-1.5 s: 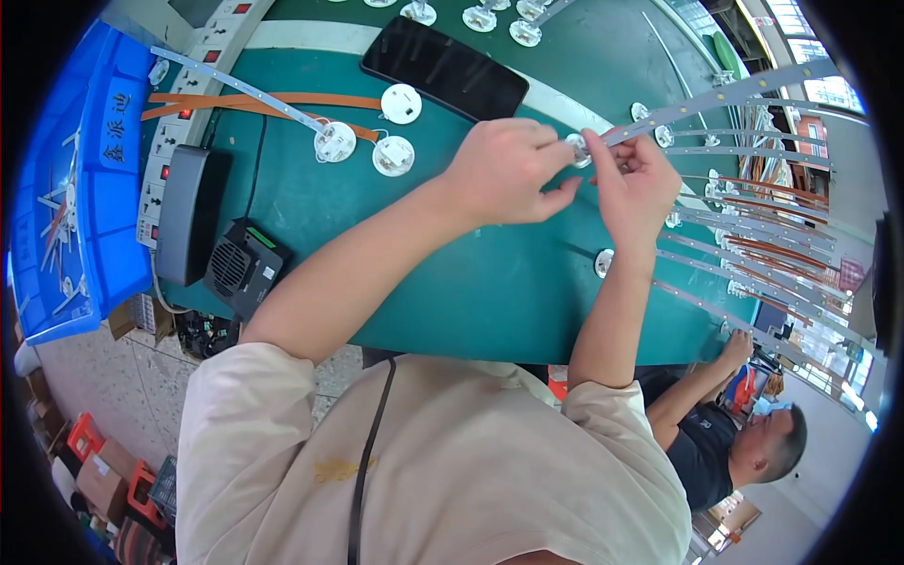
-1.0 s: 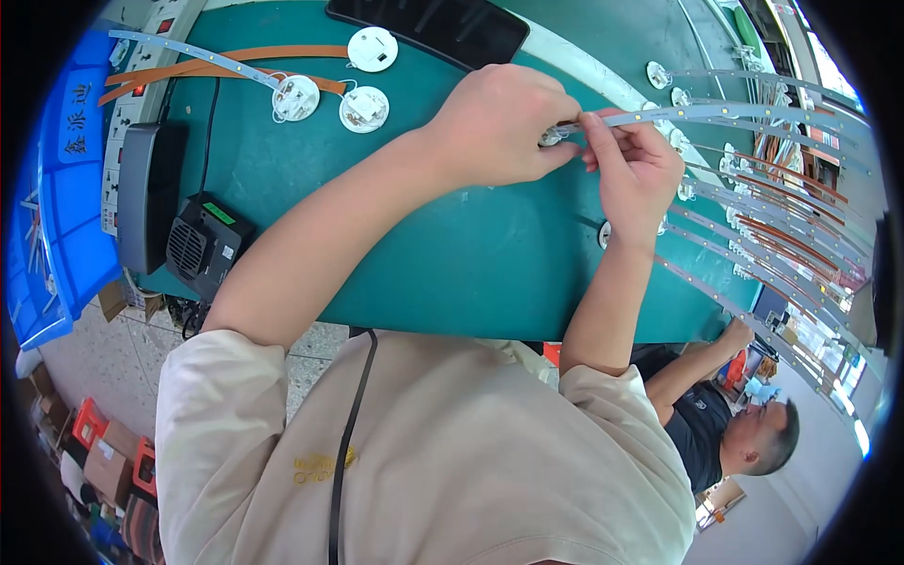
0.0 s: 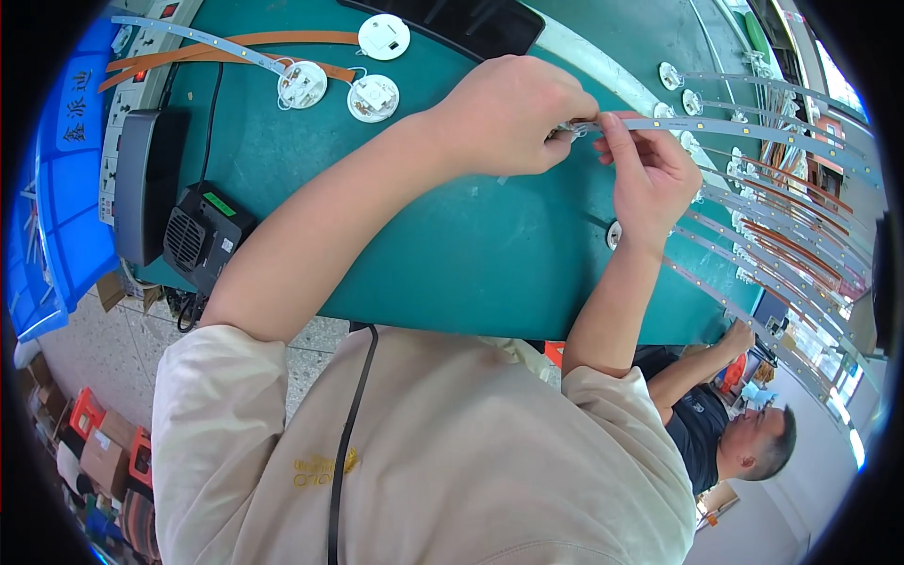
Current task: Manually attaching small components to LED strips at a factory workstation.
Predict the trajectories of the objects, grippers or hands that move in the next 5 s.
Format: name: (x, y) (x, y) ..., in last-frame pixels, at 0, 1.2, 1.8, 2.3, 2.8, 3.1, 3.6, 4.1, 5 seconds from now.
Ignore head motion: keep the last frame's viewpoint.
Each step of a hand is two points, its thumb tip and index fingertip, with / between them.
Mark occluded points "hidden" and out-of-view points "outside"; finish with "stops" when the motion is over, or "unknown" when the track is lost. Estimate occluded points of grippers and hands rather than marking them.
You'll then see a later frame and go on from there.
LED strip with round white base: (713, 126) (723, 124) (726, 131) (724, 129) (716, 124) (709, 143) (721, 173) (726, 169) (729, 126)
left hand: (560, 130)/(570, 125) (558, 136)/(582, 101) (557, 133)/(580, 102) (561, 132)/(570, 115) (575, 128)/(565, 118) (574, 125)/(601, 86) (575, 122)/(600, 84) (566, 125)/(592, 98) (570, 126)/(607, 82)

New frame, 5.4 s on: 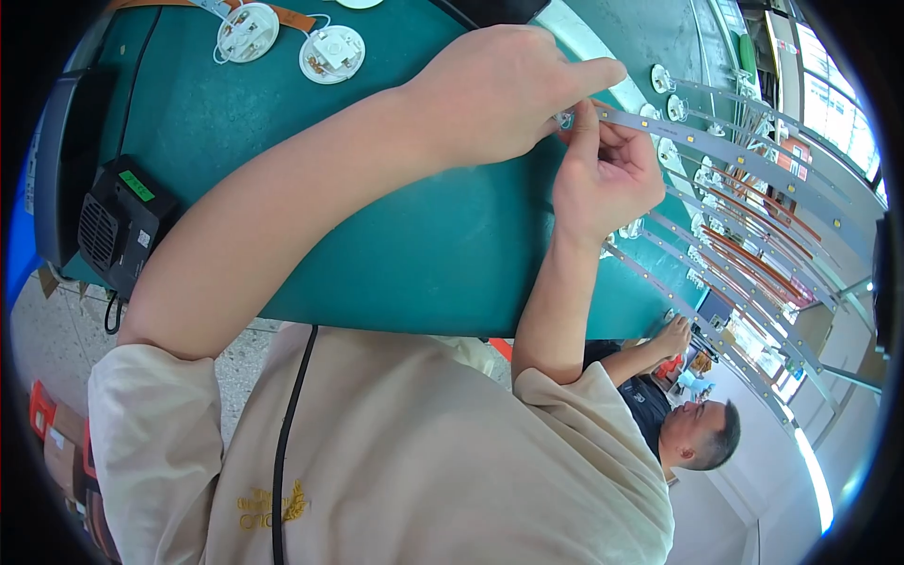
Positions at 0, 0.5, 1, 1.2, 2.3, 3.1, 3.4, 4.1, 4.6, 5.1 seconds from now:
LED strip with round white base: (727, 151) (746, 159) (769, 366) (704, 484) (715, 240) (751, 207) (752, 213) (745, 209) (747, 210) (743, 227)
left hand: (557, 114)/(608, 77) (553, 125)/(628, 85) (586, 32)/outside (575, 21)/outside (529, 39)/outside outside outside outside outside outside
right hand: (580, 102)/(586, 107) (579, 97)/(587, 106) (626, 196)/(631, 196) (727, 452)/(720, 442) (646, 190)/(651, 190) (648, 186)/(655, 186) (652, 186)/(658, 187) (644, 183)/(655, 184) (643, 184)/(655, 184) (649, 186)/(664, 190)

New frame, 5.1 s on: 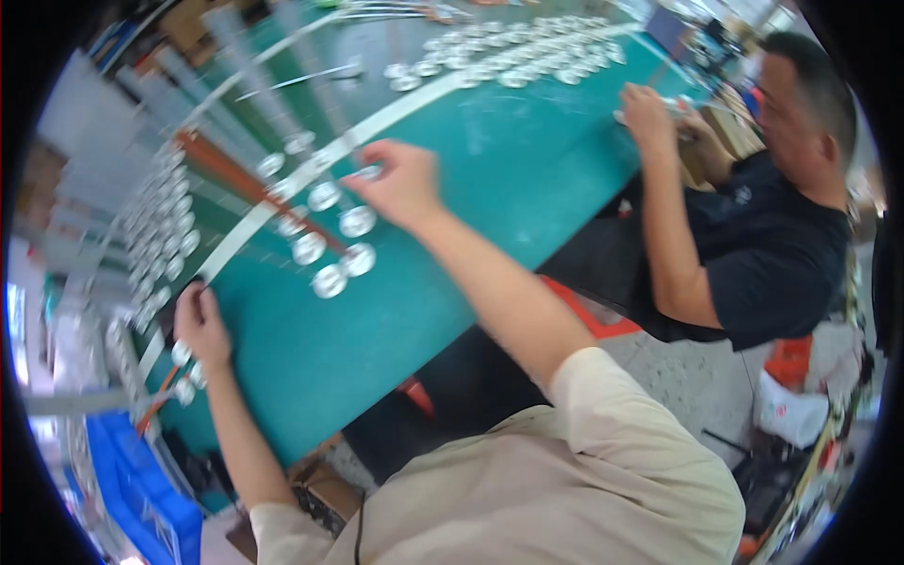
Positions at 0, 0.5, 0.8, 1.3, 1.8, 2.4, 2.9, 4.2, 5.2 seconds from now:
left hand: (204, 293)/(202, 288) (204, 287)/(202, 284) (197, 293)/(197, 290) (193, 296)/(196, 294) (190, 298)/(192, 293) (178, 300)/(194, 296) (183, 304)/(197, 301) (160, 325)/(189, 323) (167, 371)/(159, 378)
right hand: (346, 187)/(360, 162) (455, 203)/(440, 210) (477, 189)/(450, 200) (477, 190)/(451, 204) (528, 180)/(463, 174) (505, 197)/(486, 202) (414, 280)/(420, 274) (498, 196)/(466, 219) (488, 198)/(472, 215)

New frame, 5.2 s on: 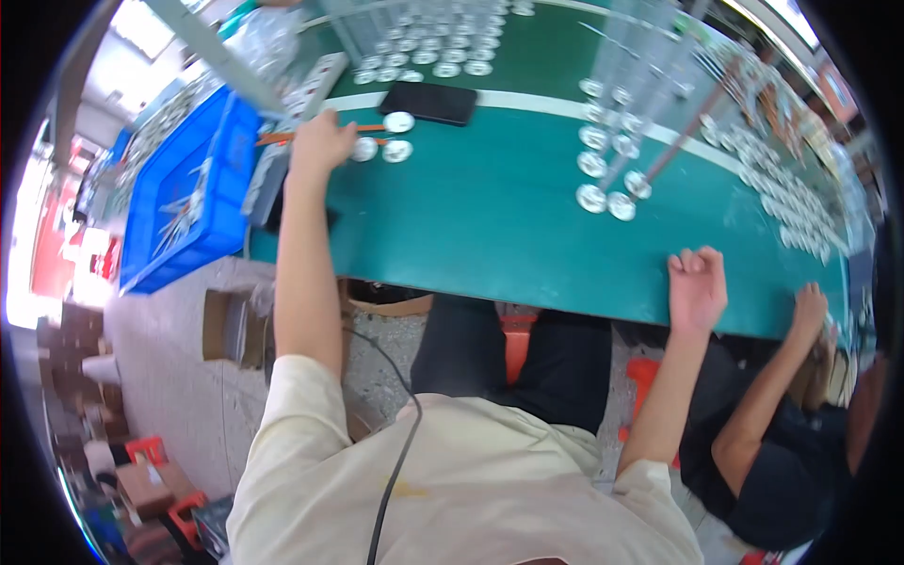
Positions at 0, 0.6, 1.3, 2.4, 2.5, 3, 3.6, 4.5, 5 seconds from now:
LED strip with round white base: (311, 137) (292, 118) (296, 108) (463, 53) (466, 63) (507, 112) (517, 108) (501, 111) (525, 115)
left hand: (347, 126)/(329, 125) (336, 133)/(321, 134) (330, 138)/(307, 129) (499, 137)/(497, 131) (501, 147)/(499, 141) (519, 167)/(519, 167) (512, 170)/(522, 170) (494, 156)/(504, 150) (497, 177)/(509, 138)
right hand: (718, 252)/(704, 252) (733, 264)/(708, 255) (723, 262)/(700, 255) (695, 272)/(698, 249) (690, 269)/(693, 246) (705, 260)/(707, 245) (517, 206)/(520, 186) (494, 141)/(496, 129) (514, 146)/(516, 138)

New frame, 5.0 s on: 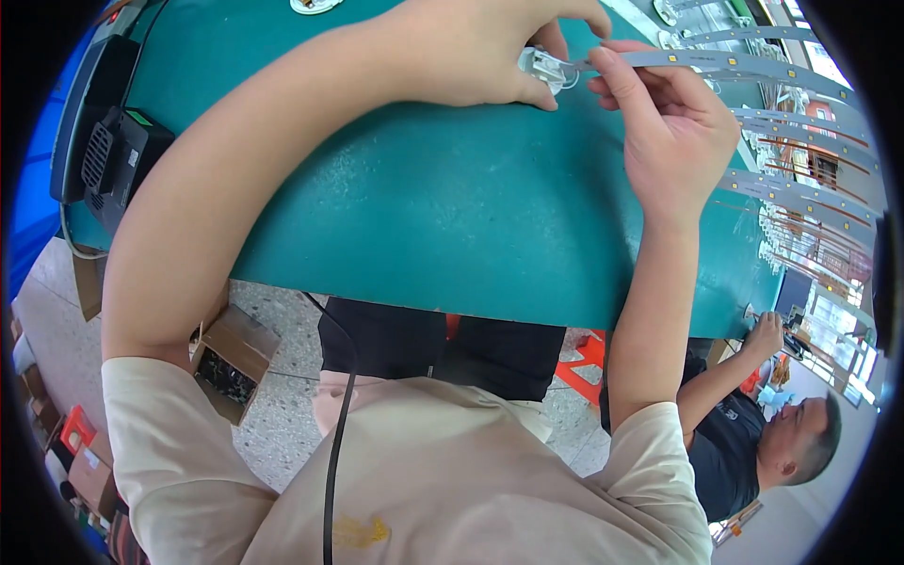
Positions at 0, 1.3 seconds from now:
left hand: (550, 93)/(593, 38) (561, 109)/(600, 68)

